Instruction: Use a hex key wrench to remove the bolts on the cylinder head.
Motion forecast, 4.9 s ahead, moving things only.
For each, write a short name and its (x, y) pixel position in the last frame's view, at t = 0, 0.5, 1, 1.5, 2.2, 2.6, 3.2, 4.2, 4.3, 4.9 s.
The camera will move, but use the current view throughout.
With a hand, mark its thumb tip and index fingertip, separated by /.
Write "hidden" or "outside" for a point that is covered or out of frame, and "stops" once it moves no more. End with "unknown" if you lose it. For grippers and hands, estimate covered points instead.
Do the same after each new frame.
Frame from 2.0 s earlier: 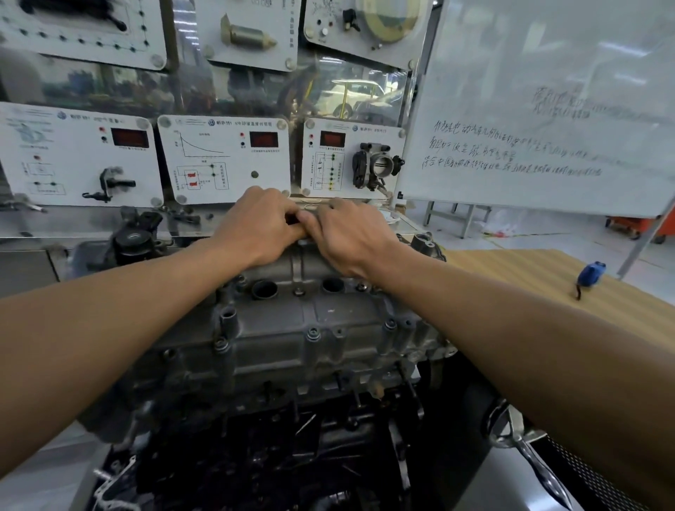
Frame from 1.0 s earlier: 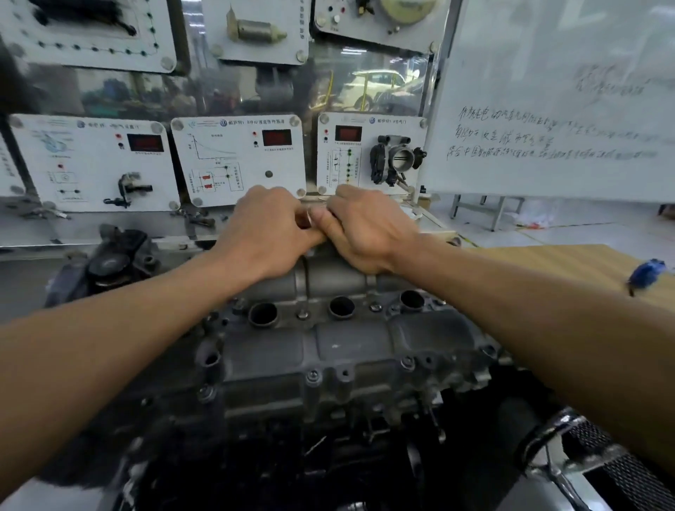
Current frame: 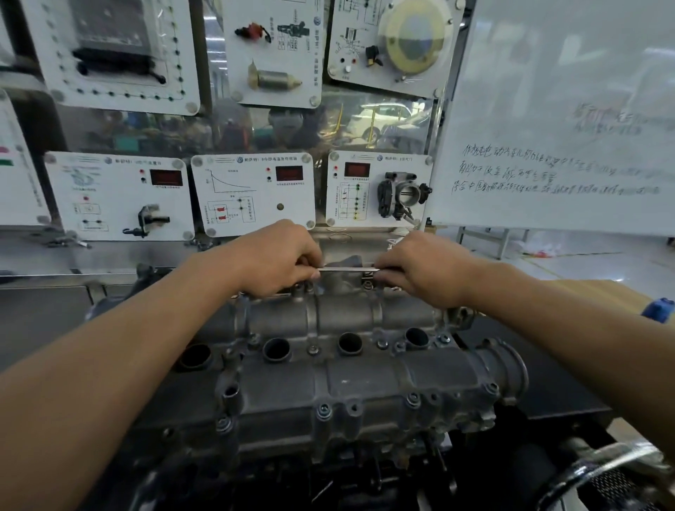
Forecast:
L-shaped silver hex key: (348, 270) (349, 268) (342, 281) (315, 290) (307, 290) (295, 293) hidden (302, 303) (318, 304) (351, 271)
left hand: (320, 272)/(321, 272) (319, 271)/(316, 275) (325, 270)/(340, 267) (307, 272)/(324, 274) (322, 263)/(316, 282) (323, 267)/(313, 284) (322, 263)/(317, 278) (321, 272)/(321, 292) (321, 270)/(313, 292) (324, 277)/(324, 283)
right hand: (372, 271)/(388, 278) (374, 273)/(378, 284) (342, 298)/(375, 327) (305, 312)/(335, 344) (292, 315)/(293, 338) (263, 326)/(258, 343) (261, 302)/(238, 305) (279, 327)/(276, 344) (306, 330)/(312, 350) (394, 265)/(398, 274)

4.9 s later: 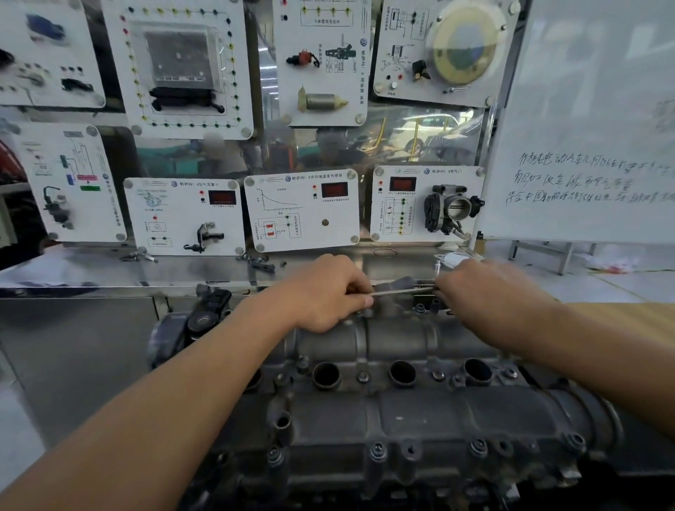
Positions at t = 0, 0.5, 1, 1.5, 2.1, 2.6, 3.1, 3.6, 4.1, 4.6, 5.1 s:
L-shaped silver hex key: (401, 292) (335, 286) (282, 312) (272, 320) (287, 304) (281, 326) (283, 335) (311, 328) (321, 280) (287, 288) (289, 286)
left hand: (373, 298)/(372, 304) (314, 261)/(327, 262) (286, 282)/(305, 290) (299, 289)/(306, 294) (305, 286)/(309, 301) (300, 292)/(303, 306) (301, 293)/(303, 304) (300, 288)/(302, 302) (305, 296)/(304, 298) (299, 303)/(304, 293) (301, 301)/(296, 296)
right hand: (448, 287)/(452, 296) (340, 305)/(382, 349) (260, 339)/(274, 375) (238, 363)/(247, 377) (240, 357)/(262, 335) (253, 362)/(289, 370) (256, 362)/(297, 380) (313, 346)/(348, 377) (361, 264)/(362, 264) (286, 249)/(285, 253) (275, 250)/(266, 254)

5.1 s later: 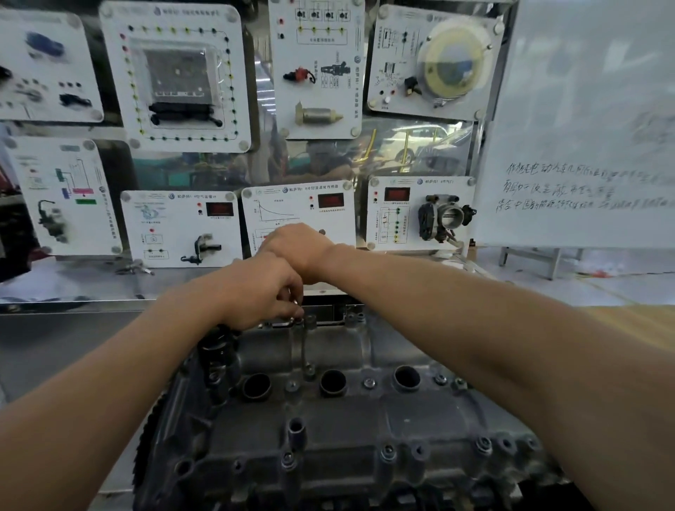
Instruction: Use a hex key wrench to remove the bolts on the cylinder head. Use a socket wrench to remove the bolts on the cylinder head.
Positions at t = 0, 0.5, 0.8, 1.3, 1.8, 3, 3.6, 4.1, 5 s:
L-shaped silver hex key: (294, 299) (294, 298) (321, 233) outside outside outside stops
chrome socket wrench extension bar: hidden hidden hidden outside outside outside (501, 288) (522, 299) (519, 302)
left hand: (305, 313)/(300, 309) (307, 313)/(299, 307) (318, 269)/(318, 268) outside outside outside (526, 300)/(515, 289) (552, 314)/(528, 296) (543, 328)/(556, 307)
right hand: (277, 264)/(268, 268) (280, 279)/(280, 280) (337, 216)/(331, 214) outside outside outside (503, 261)/(502, 266) (530, 270)/(521, 273) (538, 269)/(519, 282)

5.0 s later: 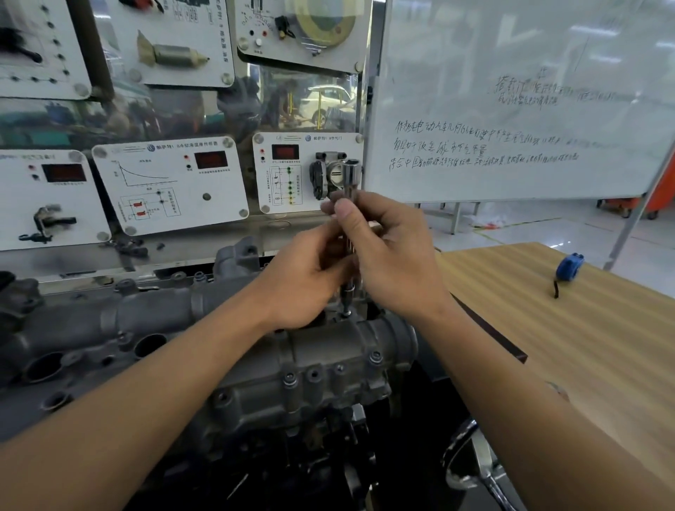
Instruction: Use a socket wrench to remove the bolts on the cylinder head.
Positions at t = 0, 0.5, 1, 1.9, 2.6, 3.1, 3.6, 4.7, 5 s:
chrome socket wrench extension bar: (349, 240) (357, 234) (347, 233) (354, 233) (348, 236) (357, 228) (353, 234) (277, 254) (281, 250)
left hand: (361, 261)/(372, 240) (355, 257)/(371, 239) (372, 244)/(352, 250) (373, 247)/(370, 232) (400, 247)/(340, 254) (382, 241)/(351, 235) (390, 249)/(369, 241) (284, 268)/(288, 265) (287, 263)/(288, 259)
right hand: (343, 202)/(335, 218) (364, 187)/(354, 209) (326, 181)/(343, 207) (321, 180)/(326, 194) (340, 210)/(352, 210) (328, 209)/(372, 198) (345, 210)/(369, 198) (250, 242)/(283, 224) (251, 237)/(280, 217)

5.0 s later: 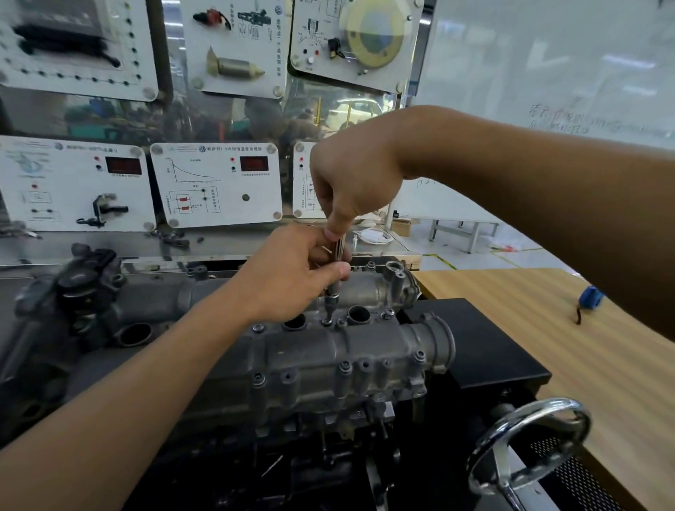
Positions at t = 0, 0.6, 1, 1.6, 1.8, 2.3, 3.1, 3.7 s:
left hand: (346, 265)/(350, 261) (367, 266)/(344, 263) (349, 273)/(363, 262) (367, 258)/(327, 264) (358, 269)/(357, 254) (373, 253)/(340, 267) (376, 268)/(341, 267) (354, 269)/(350, 265)
right hand: (322, 240)/(345, 224) (331, 236)/(364, 227) (311, 227)/(365, 228) (311, 241)/(352, 220) (338, 240)/(348, 210) (321, 238)/(347, 213) (317, 219)/(356, 211) (335, 246)/(345, 216)

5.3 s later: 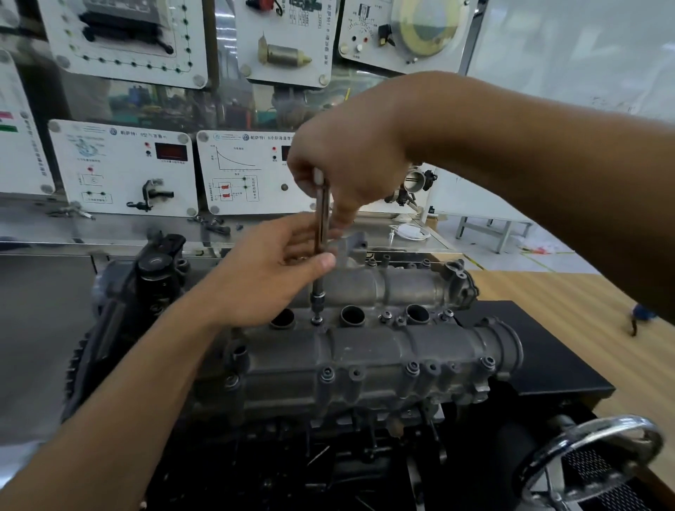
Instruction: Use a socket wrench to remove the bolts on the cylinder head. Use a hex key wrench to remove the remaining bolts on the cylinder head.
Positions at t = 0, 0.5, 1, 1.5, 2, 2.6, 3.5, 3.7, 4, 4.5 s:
chrome socket wrench extension bar: (321, 240) (333, 241) (329, 240) (342, 245) (331, 243) (371, 208) outside outside outside hidden
left hand: (341, 261)/(347, 241) (341, 263)/(354, 239) (374, 249)/(322, 253) (366, 268)/(366, 238) (361, 259)/(337, 255) (403, 200)/(381, 223) outside outside outside outside
right hand: (336, 224)/(343, 212) (343, 232)/(339, 206) (306, 235)/(352, 209) (332, 217)/(355, 210) (331, 230)/(336, 203) (358, 164)/(386, 165) outside outside outside outside

